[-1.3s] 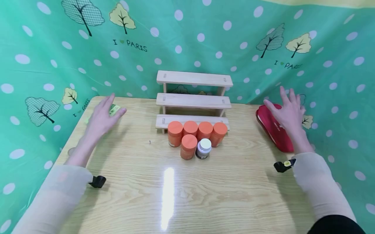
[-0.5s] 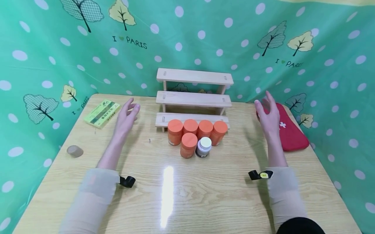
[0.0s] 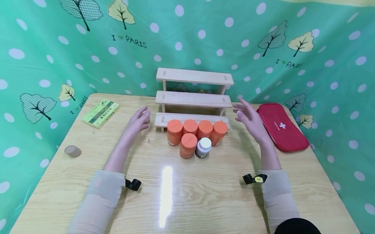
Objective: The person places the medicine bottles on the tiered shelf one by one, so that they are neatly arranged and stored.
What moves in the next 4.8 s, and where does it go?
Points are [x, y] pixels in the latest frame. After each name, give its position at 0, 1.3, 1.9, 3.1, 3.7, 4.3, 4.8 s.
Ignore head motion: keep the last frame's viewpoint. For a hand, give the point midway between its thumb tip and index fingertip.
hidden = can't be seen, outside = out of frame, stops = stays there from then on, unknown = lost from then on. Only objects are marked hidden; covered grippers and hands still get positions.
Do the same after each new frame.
orange medicine bottle: [219, 133] [219, 133] [223, 130] [213, 76] [194, 58] [187, 61] [187, 60]
left hand: [144, 108] [156, 121] [155, 120] unknown
right hand: [237, 104] [216, 132] [223, 126] [211, 67] [191, 48] [183, 50] [186, 48]

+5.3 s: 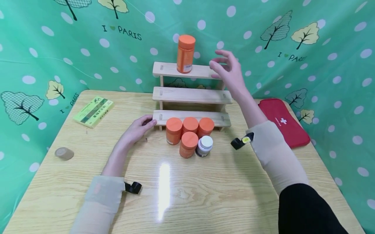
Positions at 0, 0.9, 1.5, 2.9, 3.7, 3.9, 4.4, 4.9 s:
orange medicine bottle: [206, 128] [206, 128] [206, 128] [212, 120] [219, 76] [217, 67] [212, 55] [209, 56]
right hand: [211, 54] [213, 110] [206, 122] [212, 112] [220, 63] [218, 53] [212, 39] [208, 41]

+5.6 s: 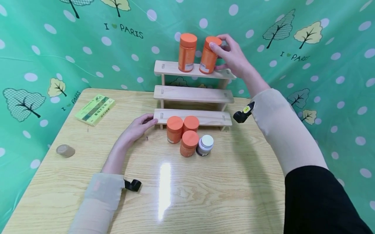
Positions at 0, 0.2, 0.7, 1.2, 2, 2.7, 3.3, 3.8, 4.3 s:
right hand: [209, 41] [209, 41] [213, 40] [230, 50] [213, 109] [191, 141] [189, 142] [188, 142] [192, 131]

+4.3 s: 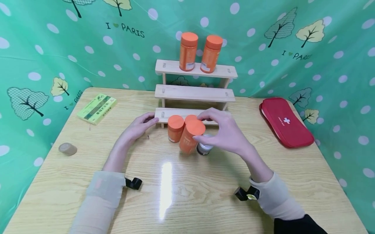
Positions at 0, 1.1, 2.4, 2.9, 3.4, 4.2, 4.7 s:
orange medicine bottle: [192, 136] [196, 78] [187, 79] stops
right hand: [193, 130] [196, 64] [185, 67] stops

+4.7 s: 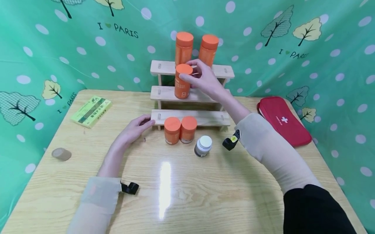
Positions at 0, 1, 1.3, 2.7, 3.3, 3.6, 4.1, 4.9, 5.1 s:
orange medicine bottle: [188, 129] [188, 129] [188, 129] [190, 128] [203, 104] [207, 95] [210, 81] [206, 82] [206, 83]
right hand: [180, 70] [193, 95] [189, 111] [187, 125] [201, 97] [205, 84] [208, 68] [203, 69] [203, 70]

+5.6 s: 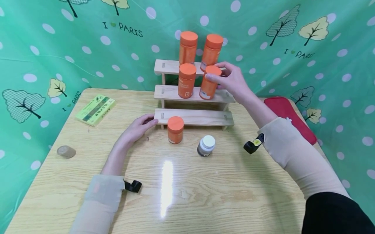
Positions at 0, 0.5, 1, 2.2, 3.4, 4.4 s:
right hand: [207, 70] [207, 70] [207, 70] [223, 91] [207, 139] [204, 140]

